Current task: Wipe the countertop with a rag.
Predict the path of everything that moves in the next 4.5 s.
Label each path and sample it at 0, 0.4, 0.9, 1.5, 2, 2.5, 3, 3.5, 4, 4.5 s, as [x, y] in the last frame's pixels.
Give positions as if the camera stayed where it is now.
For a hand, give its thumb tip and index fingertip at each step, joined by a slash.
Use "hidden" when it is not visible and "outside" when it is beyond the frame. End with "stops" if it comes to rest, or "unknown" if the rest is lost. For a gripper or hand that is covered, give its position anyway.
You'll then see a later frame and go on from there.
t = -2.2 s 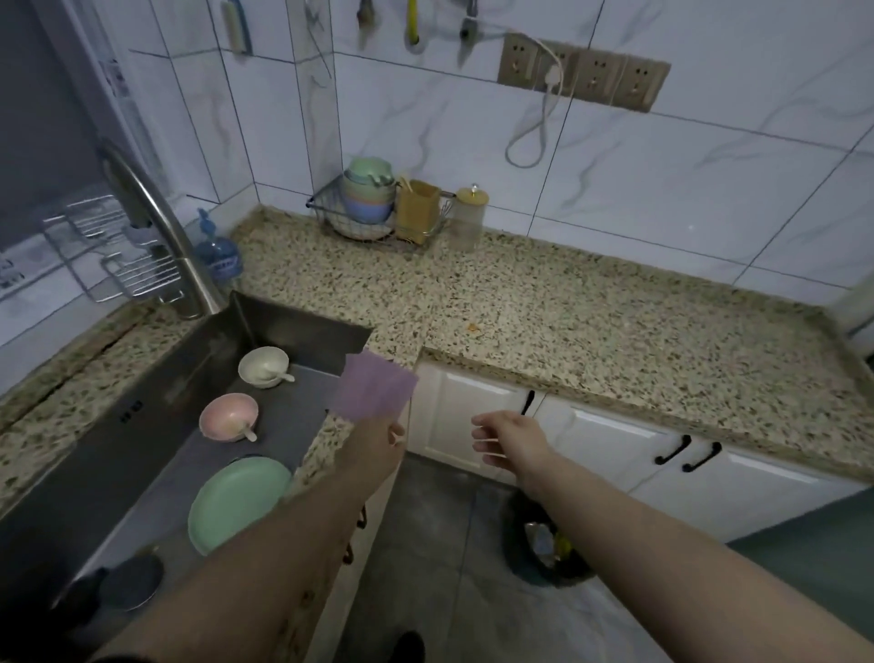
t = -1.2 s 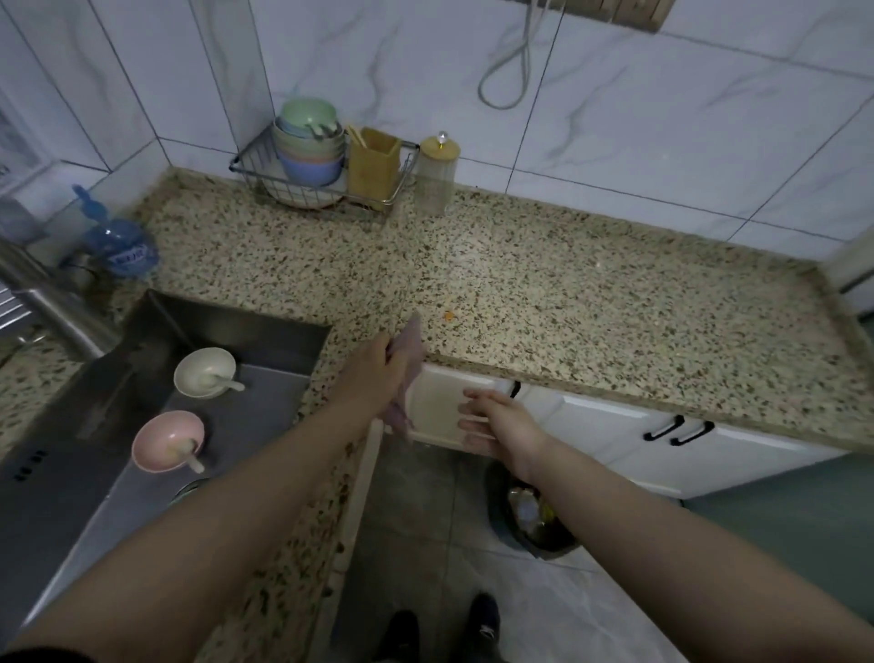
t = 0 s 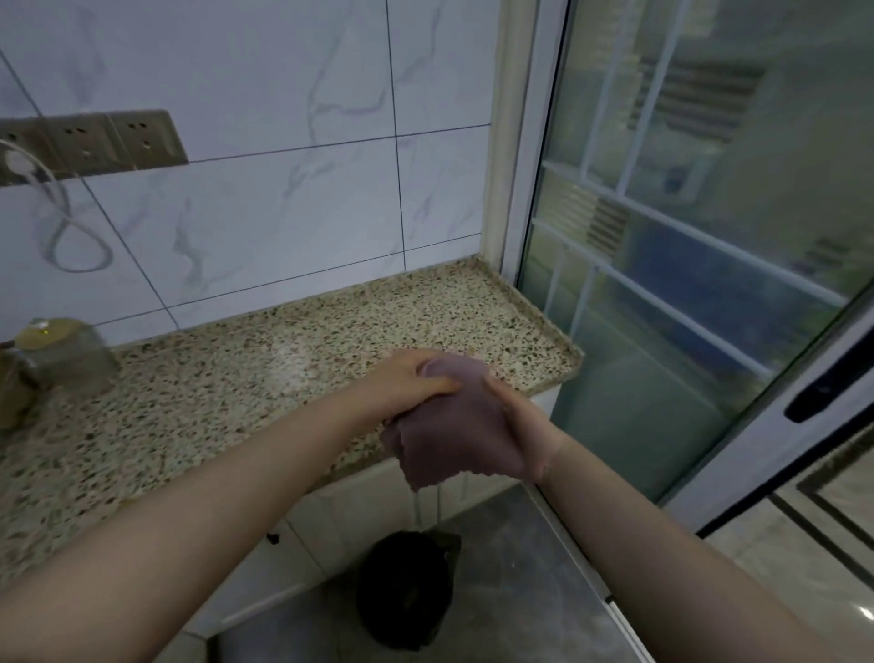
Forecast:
purple rag: [455, 427] [454, 385] [444, 349] [488, 262] [475, 293] [477, 295] [456, 292] [439, 288] [466, 282] [491, 309]
left hand: [462, 379]/[461, 367] [447, 353]/[439, 348] [417, 313]/[412, 315] [417, 318]/[419, 320] [412, 316]/[402, 307] [409, 318]/[401, 308] stops
right hand: [471, 372]/[438, 394] [464, 357]/[456, 363] [467, 321]/[451, 335] [481, 252]/[474, 256] [459, 307]/[452, 293] [462, 312]/[454, 300] [443, 309]/[435, 300] [426, 302]/[418, 291] [452, 290]/[450, 281] [476, 324]/[471, 314]

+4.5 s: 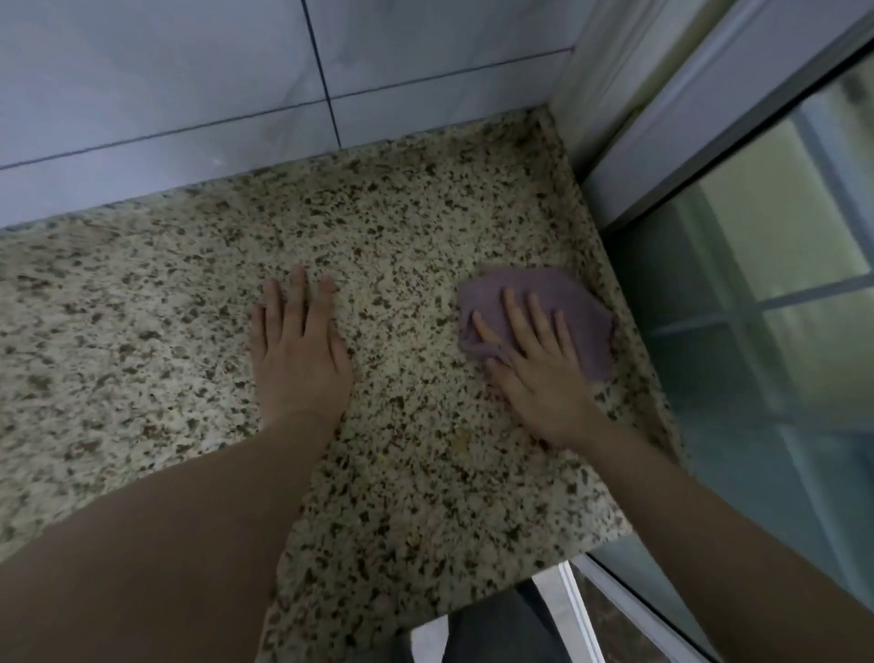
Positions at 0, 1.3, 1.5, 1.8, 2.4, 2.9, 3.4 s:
purple rag: [535, 323] [434, 446] [507, 382] [581, 444] [293, 557] [372, 540] [349, 314]
left hand: [329, 326]/[318, 277] [328, 325]/[319, 281] [329, 326]/[319, 281] [329, 326]/[316, 281] [121, 491]/[140, 438] [52, 586]/[39, 533] [67, 379]/[49, 341]
right hand: [492, 358]/[485, 313] [384, 484]/[380, 430] [472, 417]/[463, 370] [535, 458]/[541, 402] [212, 616]/[220, 549] [317, 552]/[321, 495] [306, 331]/[301, 290]

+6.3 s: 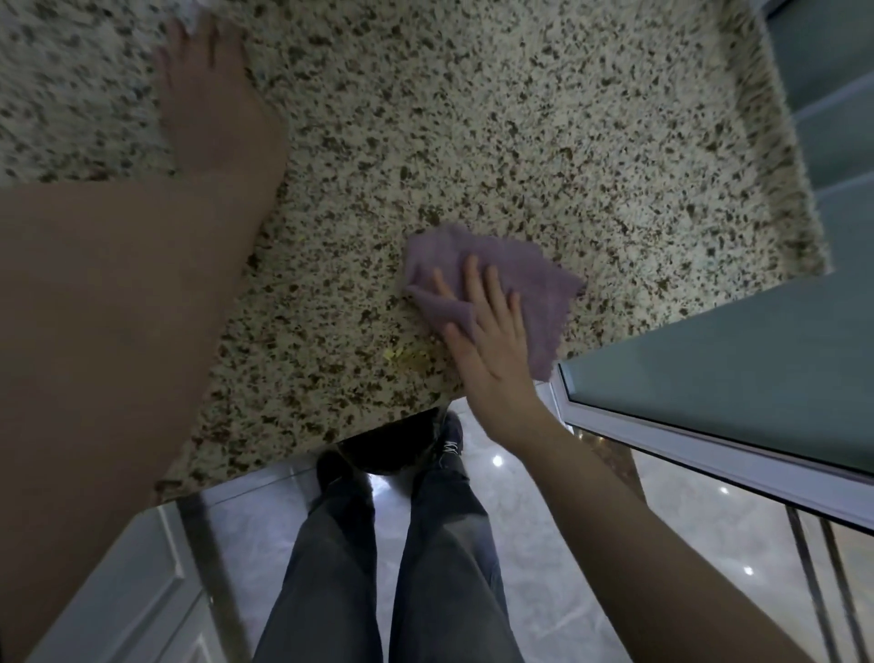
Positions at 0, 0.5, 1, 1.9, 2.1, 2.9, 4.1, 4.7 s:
purple rag: hidden hidden hidden [238, 324] [238, 333] [273, 366] [411, 442] [403, 437]

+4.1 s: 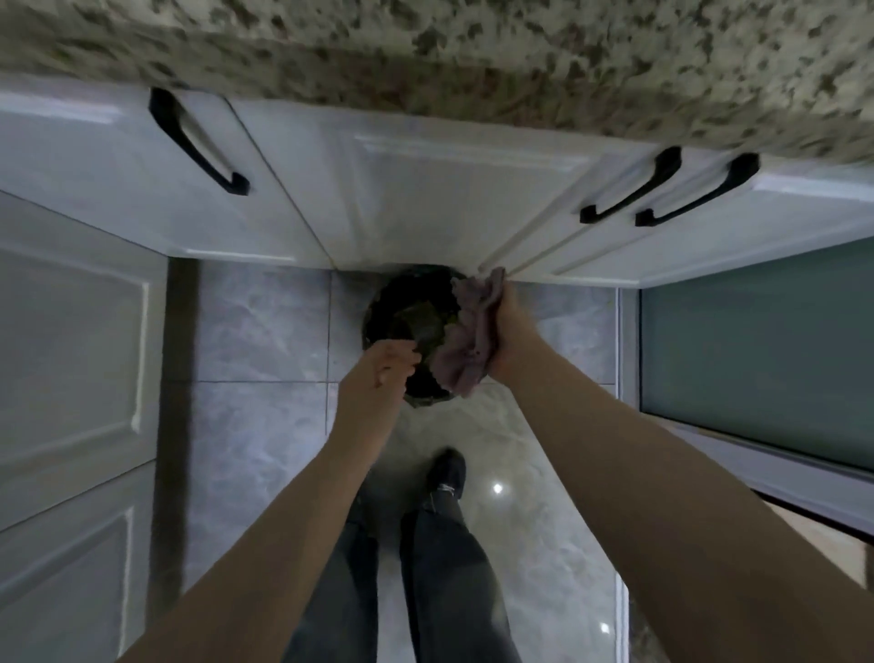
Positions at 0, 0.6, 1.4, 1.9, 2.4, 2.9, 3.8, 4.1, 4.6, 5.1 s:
purple rag: [468, 332] [452, 340] [481, 335] [476, 337] [432, 367] [536, 285] outside outside outside outside
left hand: [406, 355]/[418, 344] [433, 333]/[424, 328] [468, 325]/[454, 319] [455, 328]/[435, 334] [384, 343]/[387, 326] [207, 323]/[227, 280] outside outside outside outside
right hand: [489, 272]/[459, 288] [489, 315]/[462, 311] [479, 335]/[446, 331] [507, 330]/[469, 318] [539, 347]/[451, 335] unknown

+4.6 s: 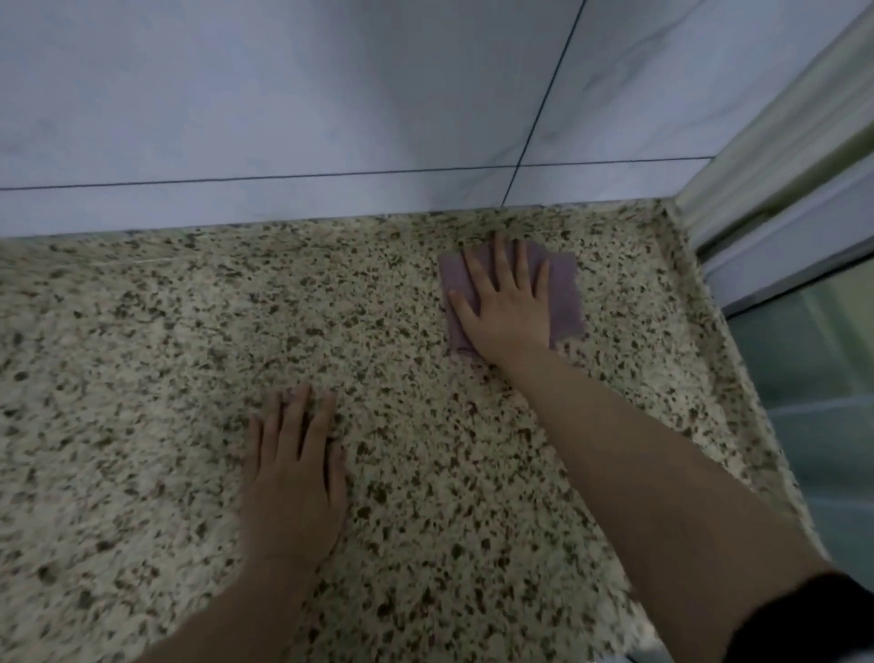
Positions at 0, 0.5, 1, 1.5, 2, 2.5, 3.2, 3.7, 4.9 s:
purple rag: [511, 294] [447, 368] [387, 296] [363, 300] [368, 356] [333, 430] [254, 438] [234, 411] [412, 552]
left hand: [334, 446]/[319, 396] [333, 444]/[321, 395] [331, 442]/[321, 394] [332, 441]/[318, 394] [329, 447]/[306, 392] [103, 412]/[80, 372] [117, 415]/[93, 371] stops
right hand: [457, 292]/[475, 250] [390, 380]/[395, 329] [335, 309]/[339, 262] [317, 318]/[318, 278] [326, 376]/[320, 327] [284, 441]/[287, 386] [195, 469]/[201, 404] [170, 438]/[189, 375] [355, 554]/[375, 491]

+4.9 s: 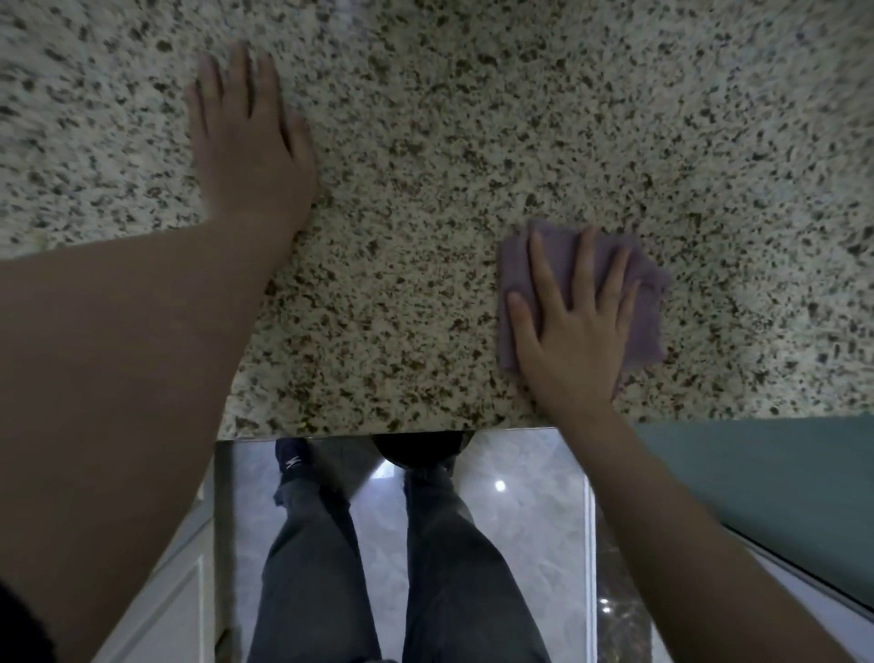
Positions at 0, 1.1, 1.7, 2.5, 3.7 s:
purple rag: [582, 298] [292, 192] [237, 52] outside outside
left hand: [293, 109]/[253, 52] outside outside outside outside
right hand: [520, 295]/[546, 241] [220, 183]/[256, 124] [165, 49]/outside outside outside

